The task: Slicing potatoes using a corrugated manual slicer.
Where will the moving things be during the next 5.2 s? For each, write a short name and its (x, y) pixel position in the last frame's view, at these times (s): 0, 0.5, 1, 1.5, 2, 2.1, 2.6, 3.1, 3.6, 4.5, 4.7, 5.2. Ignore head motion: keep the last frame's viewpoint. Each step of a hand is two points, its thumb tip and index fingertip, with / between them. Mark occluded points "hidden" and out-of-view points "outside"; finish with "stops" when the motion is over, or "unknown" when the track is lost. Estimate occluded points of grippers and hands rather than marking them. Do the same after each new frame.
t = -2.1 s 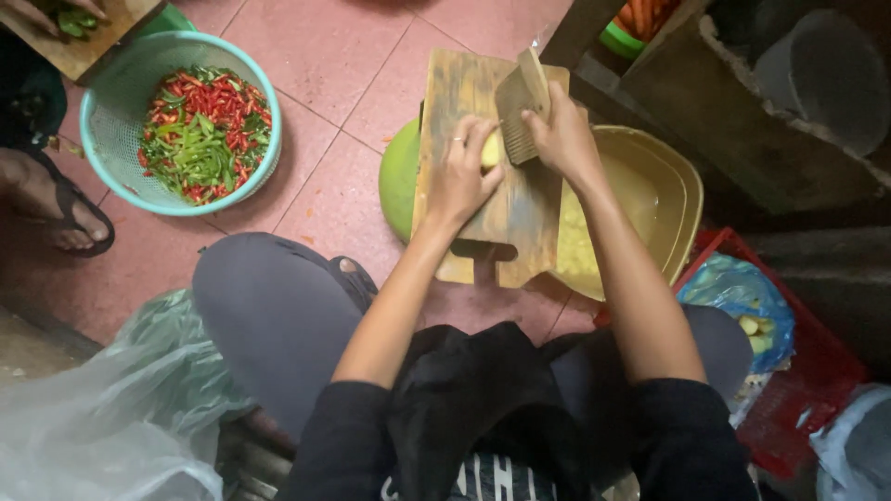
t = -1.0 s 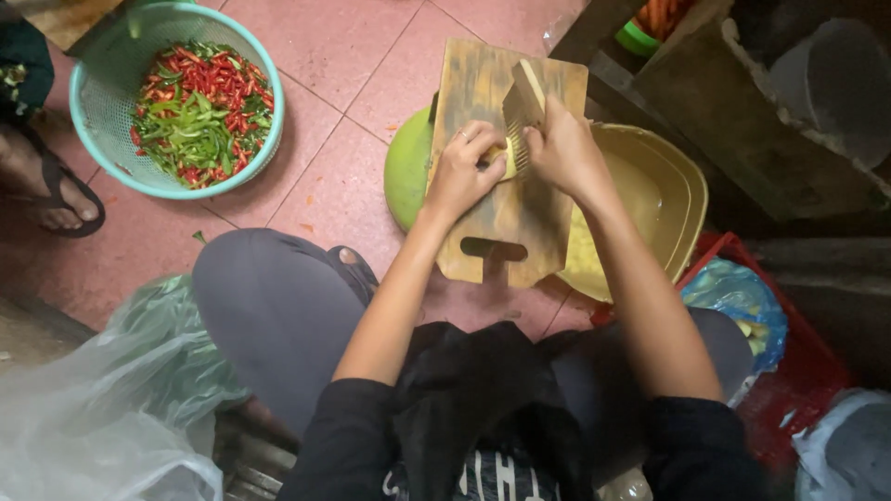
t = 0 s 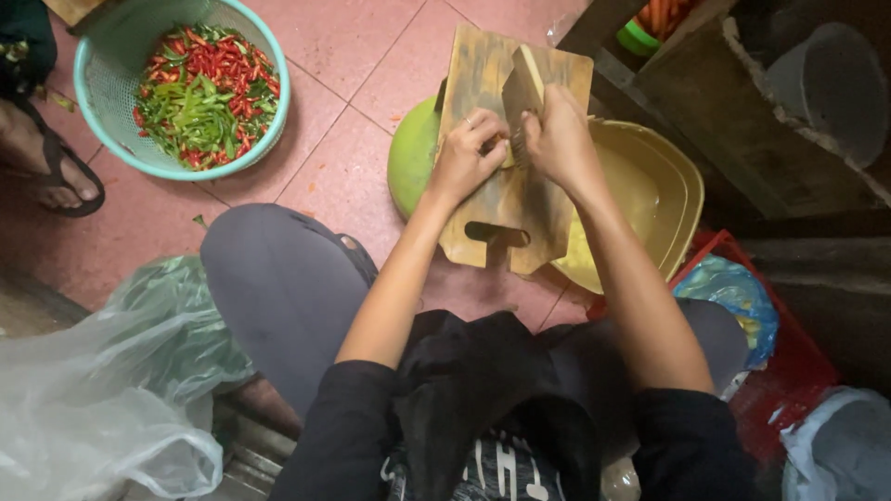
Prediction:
corrugated slicer with wooden handle: (523, 95) (510, 96) (542, 87) (571, 134) (566, 130) (570, 143) (550, 122) (643, 193) (556, 141) (561, 150) (552, 148) (690, 172)
peeled potato: (504, 153) (499, 140) (509, 164) (539, 174) (544, 170) (540, 173) (529, 168) (539, 175) (529, 178) hidden hidden hidden
left hand: (503, 141)/(503, 133) (502, 150)/(501, 126) (494, 173)/(506, 148) (539, 182)/(541, 165) (534, 181)/(536, 168) (531, 180)/(533, 166) (535, 177)/(537, 155) (523, 186)/(534, 165) (526, 186)/(532, 167) (528, 178)/(536, 163) (530, 179)/(538, 163) (634, 175)/(647, 157)
right hand: (527, 112)/(544, 111) (516, 120)/(526, 109) (546, 99)/(554, 80) (572, 149)/(588, 139) (563, 155)/(577, 145) (568, 156)/(580, 145) (553, 155)/(563, 143) (640, 194)/(652, 187) (557, 158)/(569, 147) (562, 175)/(572, 155) (553, 178)/(563, 163) (692, 174)/(710, 162)

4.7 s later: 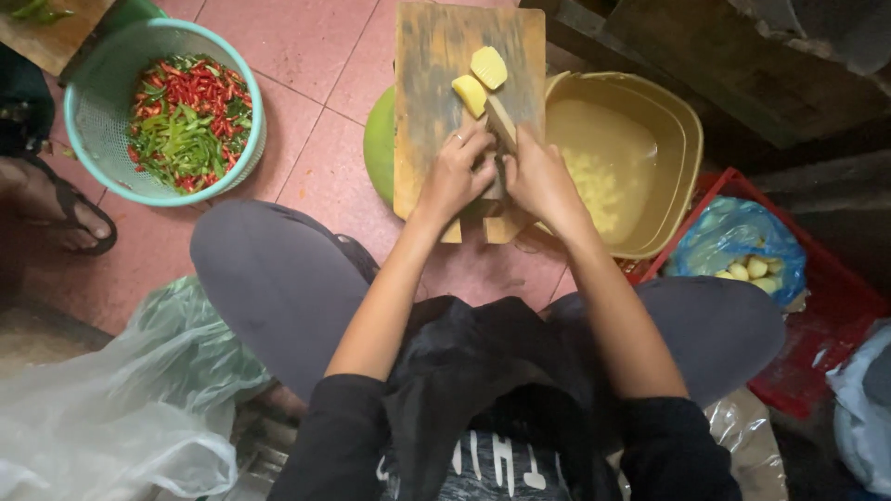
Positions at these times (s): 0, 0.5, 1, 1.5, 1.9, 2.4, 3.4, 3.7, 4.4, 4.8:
corrugated slicer with wooden handle: (500, 128) (658, 127) (694, 103) (641, 117) (538, 120) (488, 91) (459, 86) (446, 102) (472, 100) (487, 98)
thick potato chunk: (469, 95) (469, 95) (475, 98) (470, 119) (447, 132) (459, 137) (452, 133) (463, 136) (486, 143) (460, 139)
left hand: (487, 163)/(490, 146) (603, 140)/(613, 120) (481, 112)/(475, 75) (484, 136)/(469, 99) (461, 148)/(433, 100) (453, 134)/(446, 122) (454, 131)/(449, 122) (452, 132)/(447, 124) (469, 142)/(494, 123) (462, 161)/(450, 121)
right hand: (506, 158)/(515, 142) (660, 128)/(678, 112) (693, 109)/(706, 100) (641, 121)/(648, 108) (542, 128)/(553, 111) (490, 111)/(502, 88) (466, 106)/(481, 86) (460, 124)/(468, 104) unknown

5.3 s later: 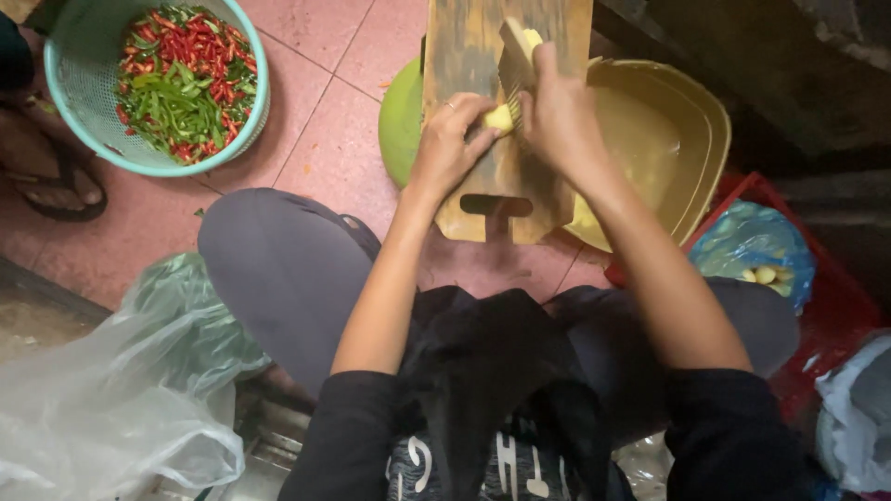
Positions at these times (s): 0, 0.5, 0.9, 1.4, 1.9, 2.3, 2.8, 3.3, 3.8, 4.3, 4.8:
corrugated slicer with wooden handle: (517, 64) (531, 73) (502, 62) (669, 77) outside outside (752, 100) (531, 78) (496, 84) (665, 63) (544, 84)
flat potato slice: (532, 39) (532, 39) (532, 39) (532, 39) (532, 39) (532, 39) (517, 126) (512, 139) (513, 144) (513, 149) (505, 127)
thick potato chunk: (500, 118) (495, 117) (488, 125) (506, 115) (700, 163) hidden hidden hidden hidden hidden hidden
left hand: (497, 131)/(493, 106) (486, 134)/(488, 110) (488, 135)/(491, 117) (514, 140)/(501, 90) (699, 169)/(690, 159) (684, 106)/(686, 77) (518, 118)/(510, 104) (506, 134)/(503, 127) (497, 134)/(497, 127) (501, 156)/(518, 129) (497, 137)/(497, 118)
right hand: (526, 91)/(542, 61) (534, 87)/(553, 58) (509, 93)/(524, 66) (668, 84)/(697, 58) outside outside (758, 107)/(777, 94) (536, 99)/(555, 68) (511, 113)/(517, 91) (660, 64)/(675, 44) (549, 88)/(571, 74)

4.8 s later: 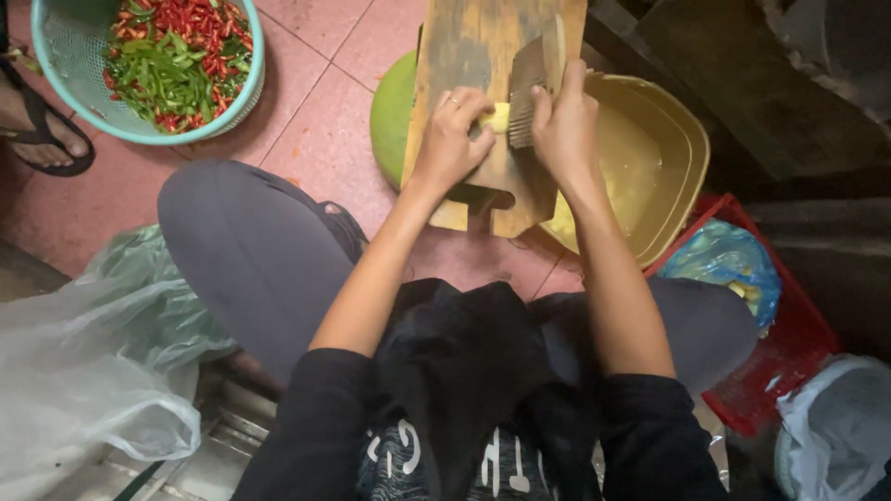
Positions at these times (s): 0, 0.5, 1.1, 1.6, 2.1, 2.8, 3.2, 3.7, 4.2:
corrugated slicer with wooden handle: (536, 81) (529, 92) (498, 60) (656, 124) (814, 132) (864, 113) (820, 169) outside (813, 136)
flat potato slice: (496, 118) (493, 122) (560, 136) (608, 147) hidden hidden hidden hidden hidden
small peeled potato: hidden hidden hidden hidden hidden hidden hidden (655, 252) (470, 50)
left hand: (487, 127)/(488, 109) (485, 128)/(486, 115) (485, 125)/(488, 110) (598, 144)/(616, 114) (649, 272)/(642, 269) (693, 280)/(677, 262) (682, 318)/(668, 304) (659, 268)/(669, 239) (482, 67)/(473, 26)
right hand: (540, 85)/(562, 73) (532, 93)/(551, 74) (505, 91)/(523, 68) (658, 126)/(683, 111) (766, 178)/(814, 161) (816, 174)/(860, 150) (802, 203)/(837, 178) (878, 191)/outside (810, 159)/(852, 137)

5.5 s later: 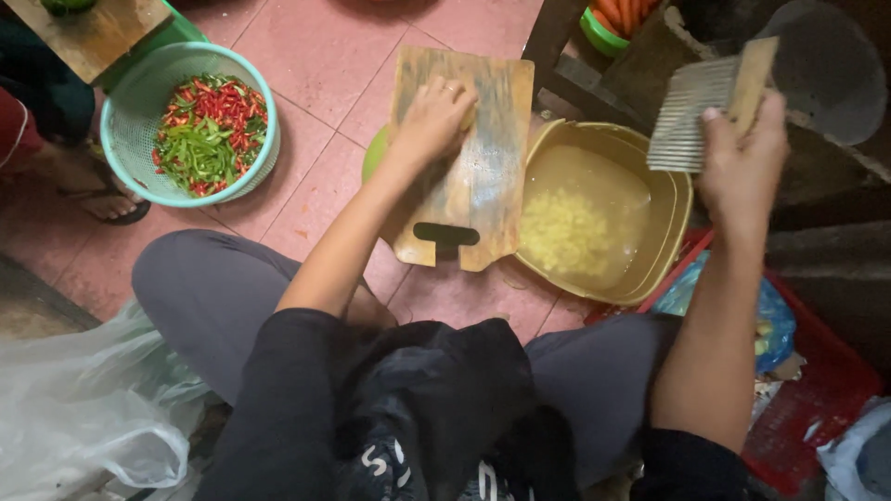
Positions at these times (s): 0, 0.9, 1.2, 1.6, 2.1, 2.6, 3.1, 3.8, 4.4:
corrugated slicer with wooden handle: (710, 109) (480, 121) (469, 115) (486, 103) (495, 103) (473, 125) (469, 134) (453, 121) (465, 127)
small peeled potato: (468, 114) (458, 161) (455, 156) (459, 160) (455, 171) (459, 166) (463, 171) (456, 174) (450, 176)
left hand: (466, 134)/(472, 102) (466, 165)/(458, 145) (460, 163)/(456, 142) (466, 179)/(454, 141) (463, 187)/(453, 146) (458, 171)/(449, 150) (458, 172)/(454, 158) (456, 164)/(456, 154) (452, 185)/(446, 164)
right hand: (710, 117)/(730, 99) (483, 133)/(495, 111) (472, 141)/(479, 119) (488, 115)/(502, 95) (497, 111)/(509, 82) (479, 138)/(491, 113) (479, 143)/(484, 113) (465, 150)/(471, 130) (467, 137)/(476, 112)

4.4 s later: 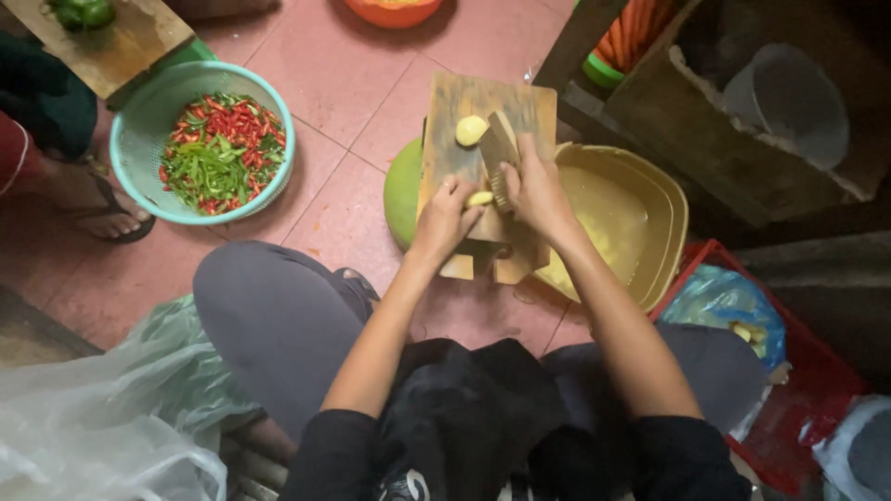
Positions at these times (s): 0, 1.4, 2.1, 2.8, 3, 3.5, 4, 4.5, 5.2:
corrugated slicer with wooden handle: (501, 153) (494, 141) (482, 140) (552, 147) (582, 153) (498, 160) (497, 143) (653, 161) (745, 187)
small peeled potato: (480, 199) (477, 187) (474, 185) (472, 190) (478, 187) (477, 190) (477, 179) (491, 188) (469, 171)
left hand: (483, 209)/(477, 188) (473, 187)/(469, 183) (472, 193)/(466, 191) (467, 198)/(463, 178) (483, 197)/(470, 168) (477, 196)/(474, 180) (478, 192)/(477, 176) (488, 199)/(487, 178) (470, 178)/(467, 158)
right hand: (504, 164)/(513, 139) (496, 162)/(511, 148) (487, 162)/(501, 149) (555, 150)/(561, 136) (585, 154)/(590, 143) (502, 180)/(515, 161) (504, 170)/(516, 149) (657, 164)/(667, 150) (744, 189)/(751, 178)

